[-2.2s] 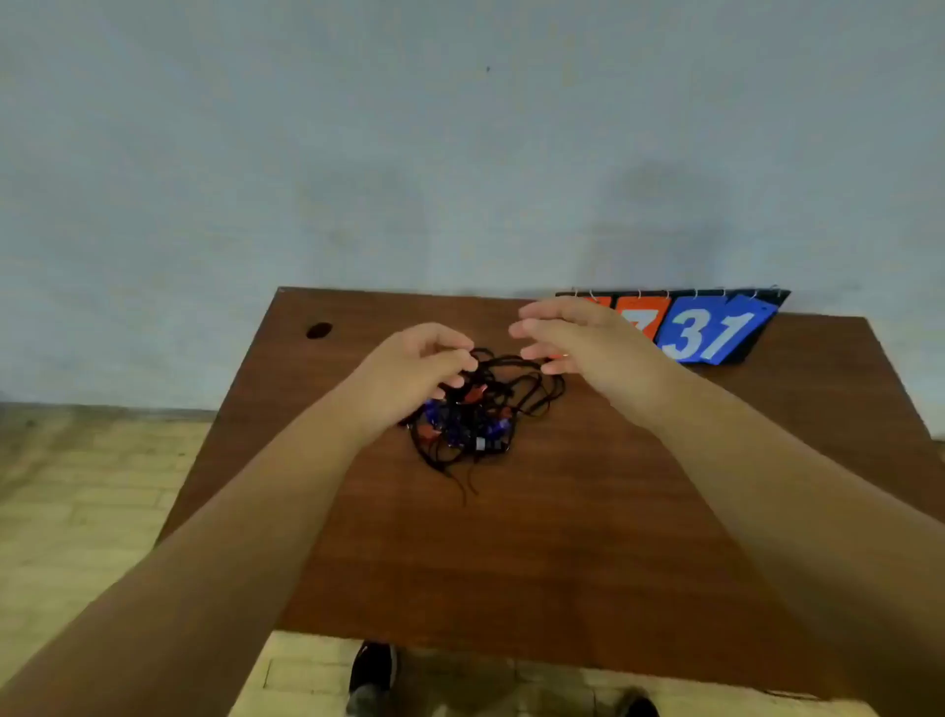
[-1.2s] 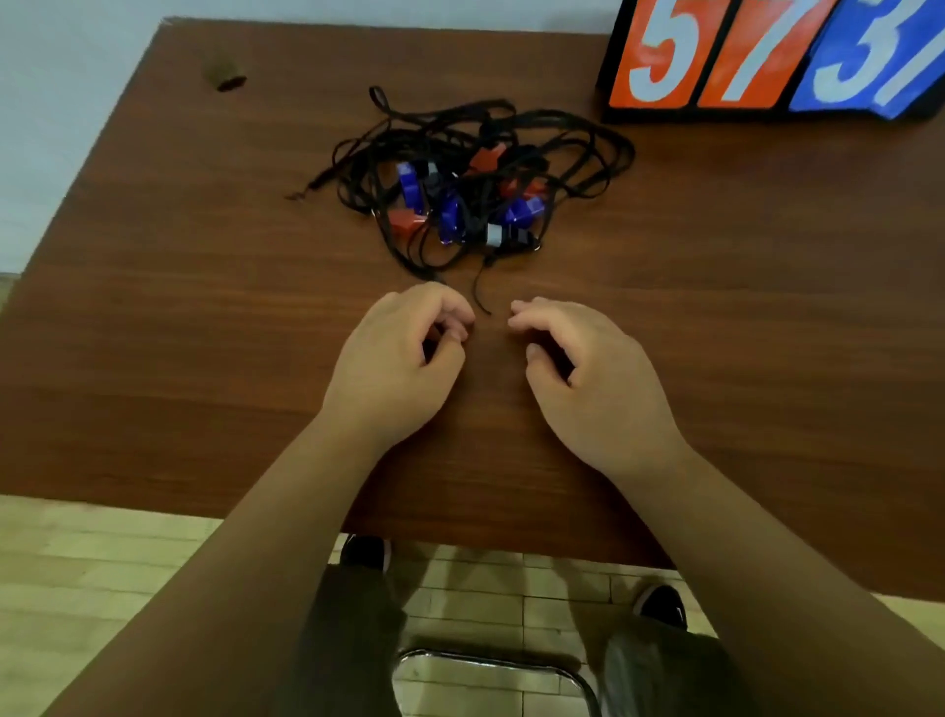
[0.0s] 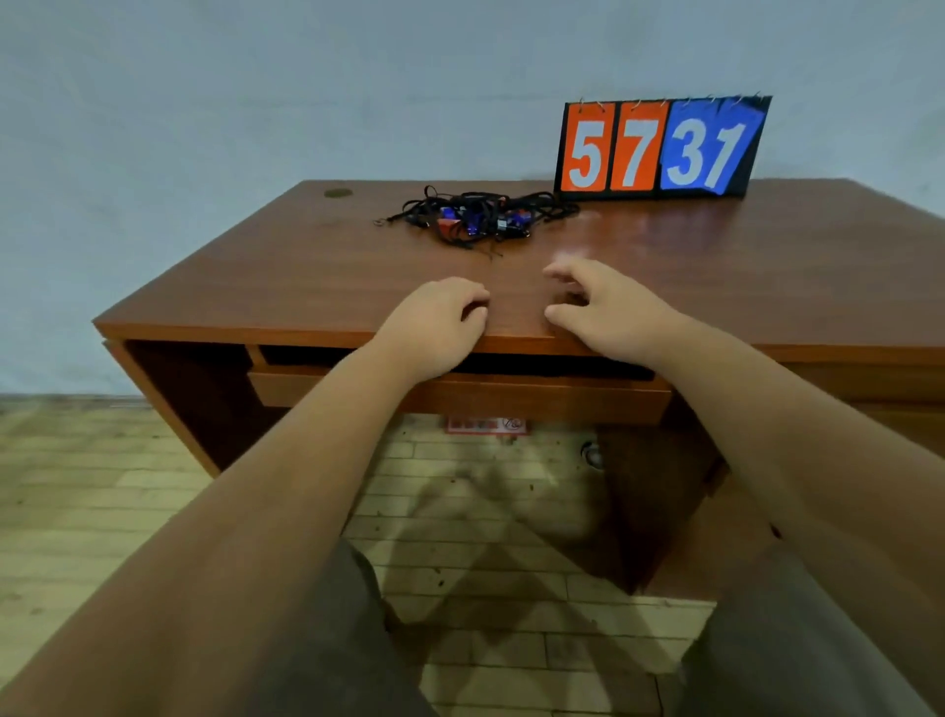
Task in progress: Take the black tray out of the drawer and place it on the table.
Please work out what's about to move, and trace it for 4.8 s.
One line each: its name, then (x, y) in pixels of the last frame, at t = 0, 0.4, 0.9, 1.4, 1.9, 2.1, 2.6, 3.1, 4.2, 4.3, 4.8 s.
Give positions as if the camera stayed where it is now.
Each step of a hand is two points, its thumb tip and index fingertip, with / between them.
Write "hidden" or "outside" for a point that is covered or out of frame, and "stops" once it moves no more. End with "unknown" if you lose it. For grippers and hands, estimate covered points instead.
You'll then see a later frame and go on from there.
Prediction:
wooden sliding drawer: (461, 393) (461, 393) (466, 394) (463, 410) (455, 466) (455, 496) (440, 564) (463, 475) stops
black tray: hidden hidden hidden hidden (434, 423) (434, 423) (434, 423) (430, 458) (413, 448) (414, 440) (465, 345)
left hand: (484, 304)/(492, 288) (418, 379)/(445, 366) (438, 427)/(430, 360) (423, 431)/(433, 377) (399, 440)/(429, 429) (392, 454)/(424, 463) (389, 497)/(410, 532) (283, 420)/(275, 392) (231, 369)/(236, 402) (227, 355)/(222, 395) (288, 292)/(279, 310)
right hand: (547, 308)/(545, 269) (555, 381)/(538, 363) (531, 422)/(533, 368) (540, 434)/(531, 388) (548, 441)/(541, 458) (550, 435)/(550, 487) (550, 459)/(561, 532) (568, 425)/(577, 420) (586, 382)/(612, 398) (591, 369)/(610, 405) (633, 294)/(640, 321)

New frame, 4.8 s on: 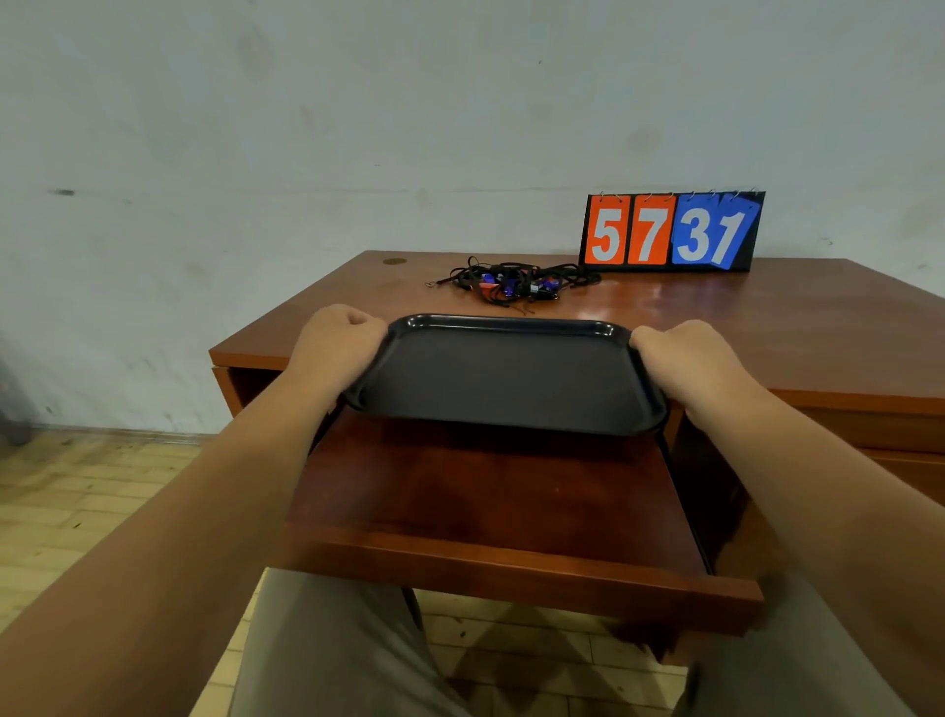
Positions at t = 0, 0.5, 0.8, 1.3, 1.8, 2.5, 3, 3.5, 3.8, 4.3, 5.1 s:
wooden sliding drawer: (490, 500) (490, 500) (490, 500) (490, 500) (490, 500) (490, 500) (487, 478) (494, 455) (497, 443) (498, 436) (498, 428)
black tray: (506, 374) (515, 344) (510, 334) stops
left hand: (373, 329)/(369, 341) (420, 318)/(410, 312) (403, 305)/(411, 311) (399, 299)/(401, 304) (377, 338)/(361, 322) (452, 513)/(462, 501) (444, 487)/(460, 492) (475, 465)/(475, 460) (479, 445)/(478, 436) (456, 447)/(473, 419) (463, 462)/(469, 394)
right hand: (641, 338)/(647, 360) (610, 327)/(614, 329) (598, 312)/(607, 317) (610, 294)/(609, 330) (627, 328)/(646, 321) (525, 477)/(530, 479) (521, 495)/(533, 474) (535, 477)/(527, 454) (552, 459)/(533, 434) (571, 461)/(538, 417) (563, 461)/(544, 396)

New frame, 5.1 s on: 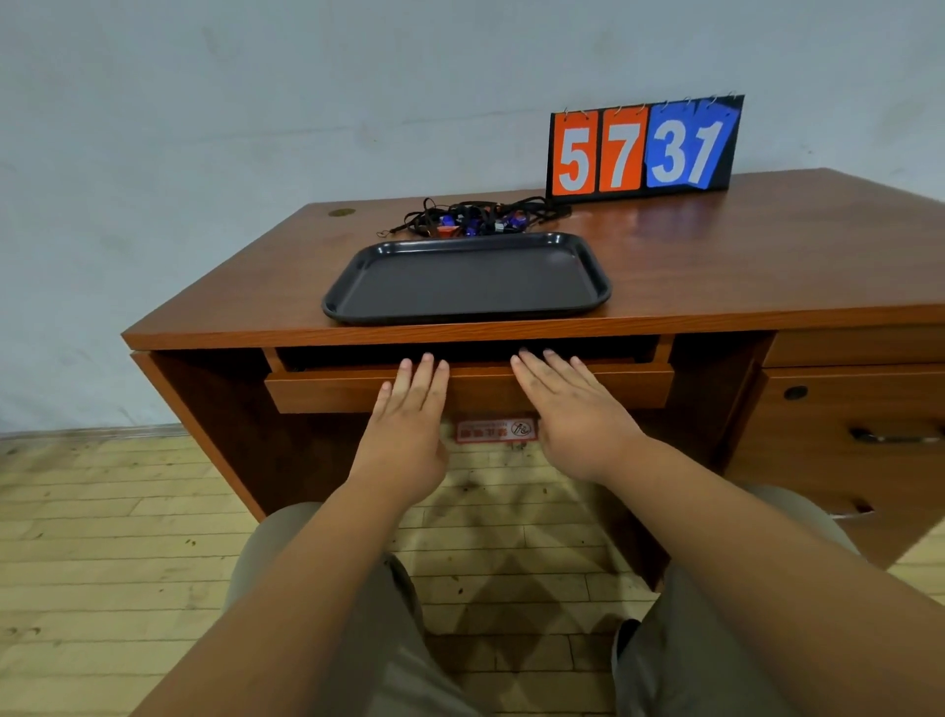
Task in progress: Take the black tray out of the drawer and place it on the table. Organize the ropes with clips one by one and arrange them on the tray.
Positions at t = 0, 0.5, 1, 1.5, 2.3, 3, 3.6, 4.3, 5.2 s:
wooden sliding drawer: (472, 387) (377, 378) stops
red whistle with metal ring: (446, 231) (446, 231) (446, 231) (446, 231) (447, 216) (438, 178) (381, 195) (380, 255) (382, 259)
black whistle with metal ring: hidden hidden (507, 223) (507, 223) (506, 217) (505, 186) (437, 193) (402, 255) (402, 257)
left hand: (438, 429)/(435, 353) (431, 390)/(448, 368) (401, 216)/(421, 228) (433, 176)/(445, 181) (444, 225)/(455, 212) (438, 186)/(442, 168) (391, 198)/(392, 189) (394, 238)/(393, 238) (383, 243)/(389, 238)
right hand: (547, 415)/(520, 346) (539, 366)/(513, 369) (541, 195)/(519, 201) (510, 178)/(497, 177) (499, 222)/(491, 203) (510, 175)/(505, 167) (440, 183)/(435, 177) (402, 237)/(402, 240) (403, 238)/(398, 241)

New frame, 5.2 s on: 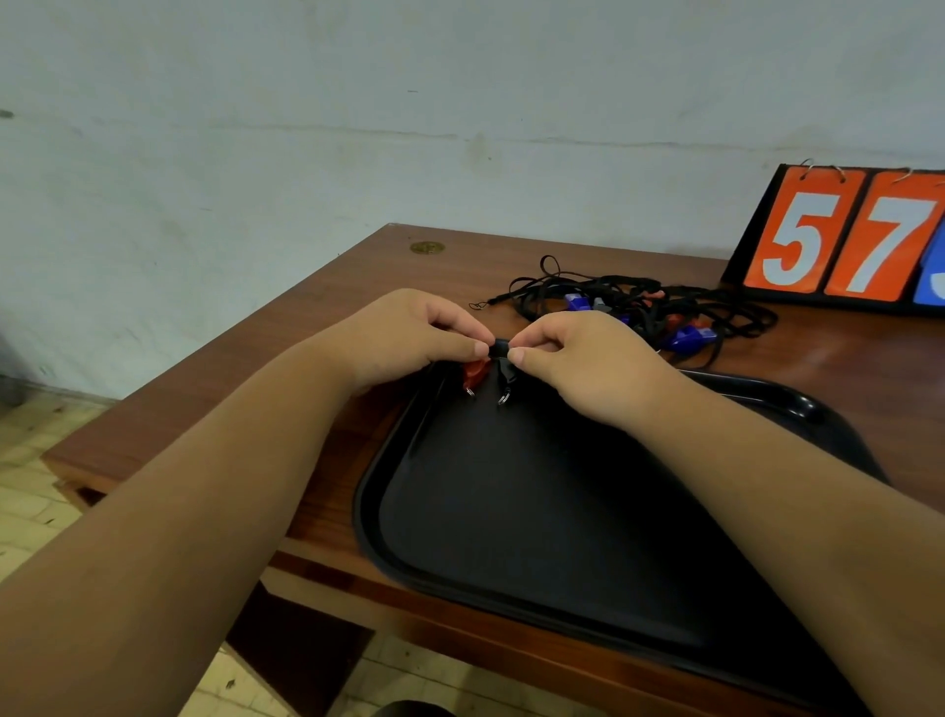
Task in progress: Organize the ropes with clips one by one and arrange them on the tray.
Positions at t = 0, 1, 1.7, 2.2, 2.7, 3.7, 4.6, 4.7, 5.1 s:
blue whistle with metal ring: (577, 302) (577, 302) (577, 302) (577, 302) (581, 312) (605, 309) (554, 318) (558, 330) (544, 374)
blue whistle with metal ring: (690, 340) (690, 340) (690, 340) (690, 340) (680, 333) (712, 294) (625, 311) (607, 337) (582, 378)
left hand: (481, 346)/(491, 339) (481, 341)/(493, 337) (465, 317)/(487, 325) (577, 277)/(588, 286) (574, 315)/(604, 303) (607, 295)/(603, 280) (566, 287)/(570, 276) (573, 302)/(573, 290) (566, 351)/(562, 339)
right hand: (515, 346)/(504, 343) (521, 335)/(508, 341) (618, 326)/(590, 328) (732, 297)/(704, 298) (686, 340)/(671, 315) (719, 300)/(725, 268) (643, 282)/(623, 284) (618, 309)/(607, 308) (586, 348)/(583, 342)

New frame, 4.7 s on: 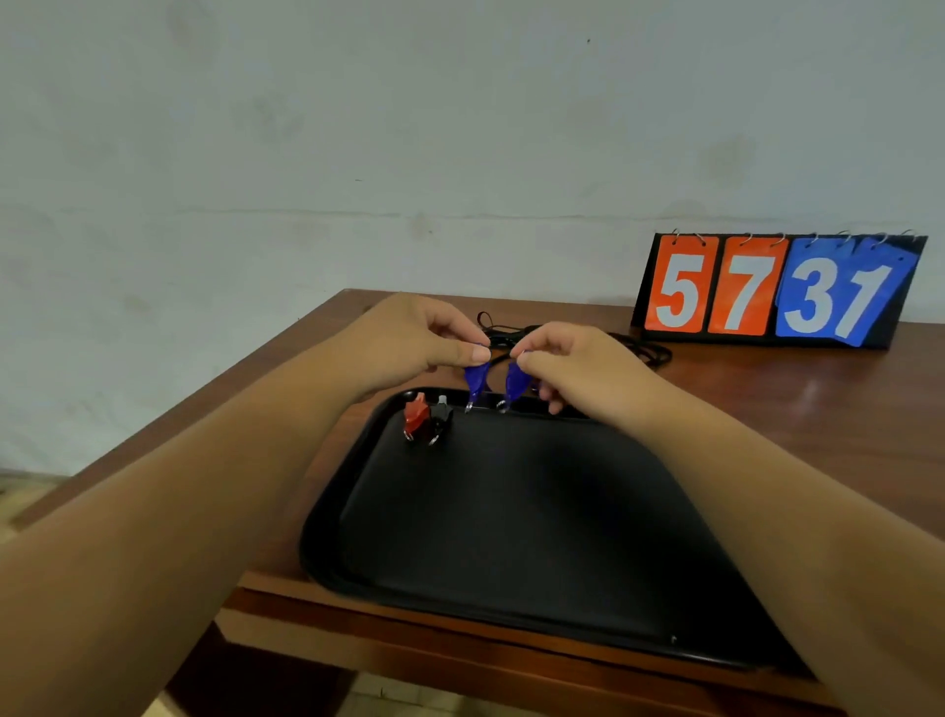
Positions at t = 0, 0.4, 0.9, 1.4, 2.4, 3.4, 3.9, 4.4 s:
blue whistle with metal ring: (475, 377) (470, 414) (473, 424) (469, 419) stops
blue whistle with metal ring: (517, 380) (501, 415) (500, 423) (498, 424) (495, 425) stops
left hand: (485, 353)/(485, 344) (486, 394)/(484, 384) (483, 401)/(481, 398) (464, 377)/(480, 375) (471, 405)/(480, 388) (457, 379)/(477, 380) stops
right hand: (523, 357)/(517, 356) (503, 390)/(501, 385) (502, 398)/(499, 398) (499, 402)/(497, 398) (496, 400)/(493, 394) (490, 403)/(483, 391) (496, 396)/(487, 388) (521, 371)/(510, 370)

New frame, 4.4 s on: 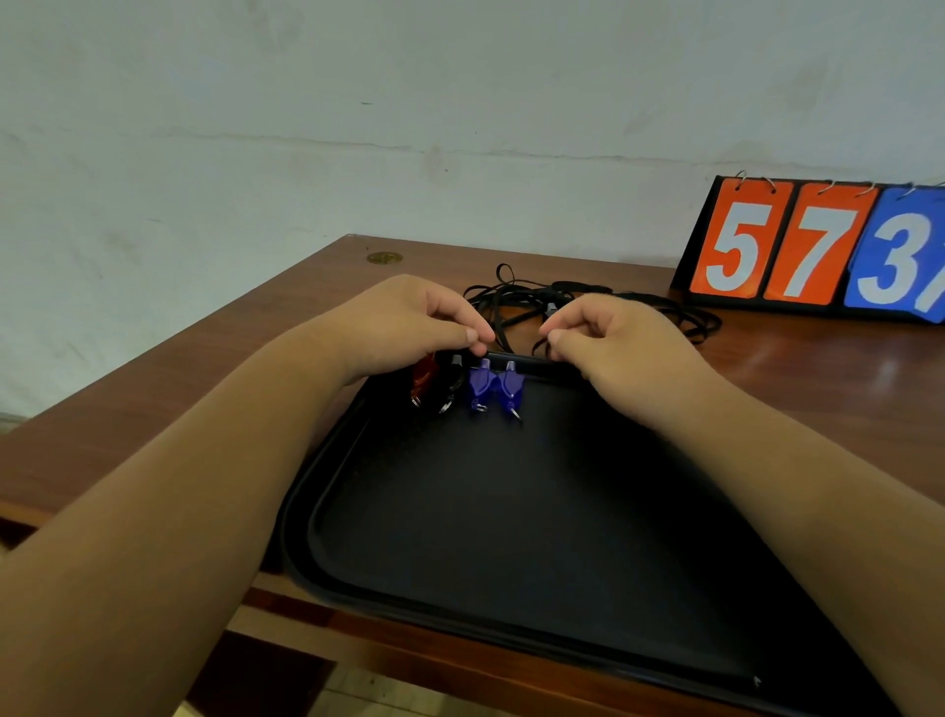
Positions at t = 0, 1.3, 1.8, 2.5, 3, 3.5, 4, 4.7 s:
blue whistle with metal ring: hidden (582, 331) (574, 335) (578, 324) (590, 309) (584, 284) (636, 252) (618, 243)
red whistle with metal ring: hidden (637, 329) (632, 329) (640, 324) (687, 292) (665, 284) (655, 328) hidden
left hand: (474, 331)/(493, 337) (562, 290)/(580, 295) (574, 314)/(605, 307) (582, 337)/(594, 306) (571, 306)/(602, 291) (583, 289)/(623, 264) (640, 268)/(652, 244) (625, 245)/(624, 232)
right hand: (553, 330)/(540, 328) (668, 301)/(653, 310) (640, 325)/(636, 306) (656, 323)/(648, 305) (706, 253)/(694, 248) (690, 246)/(663, 255) (644, 274)/(617, 280) (638, 287)/(639, 313)

